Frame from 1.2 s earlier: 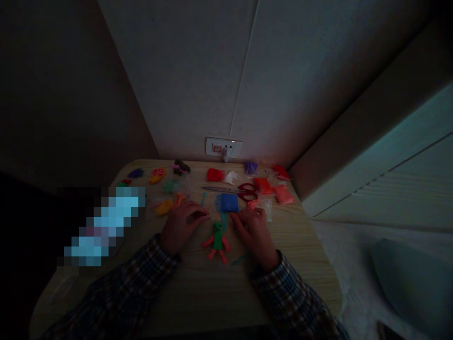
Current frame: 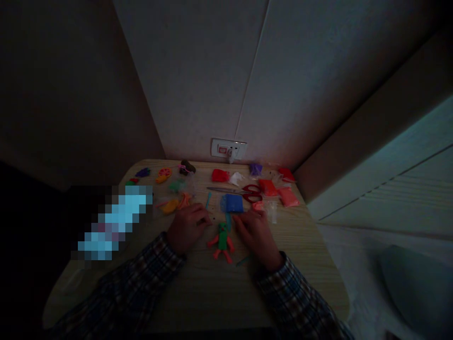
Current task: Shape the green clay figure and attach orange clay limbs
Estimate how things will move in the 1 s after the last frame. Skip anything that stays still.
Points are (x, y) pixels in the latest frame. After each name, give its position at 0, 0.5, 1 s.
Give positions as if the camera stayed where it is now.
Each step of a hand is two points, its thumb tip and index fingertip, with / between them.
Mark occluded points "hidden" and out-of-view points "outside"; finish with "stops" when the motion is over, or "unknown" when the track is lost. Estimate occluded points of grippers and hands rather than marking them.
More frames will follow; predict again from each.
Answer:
left hand: (208, 218)/(209, 226) (210, 215)/(212, 221) (210, 212)/(214, 214)
right hand: (234, 217)/(236, 231) (234, 218)/(235, 232) (242, 218)/(235, 218)

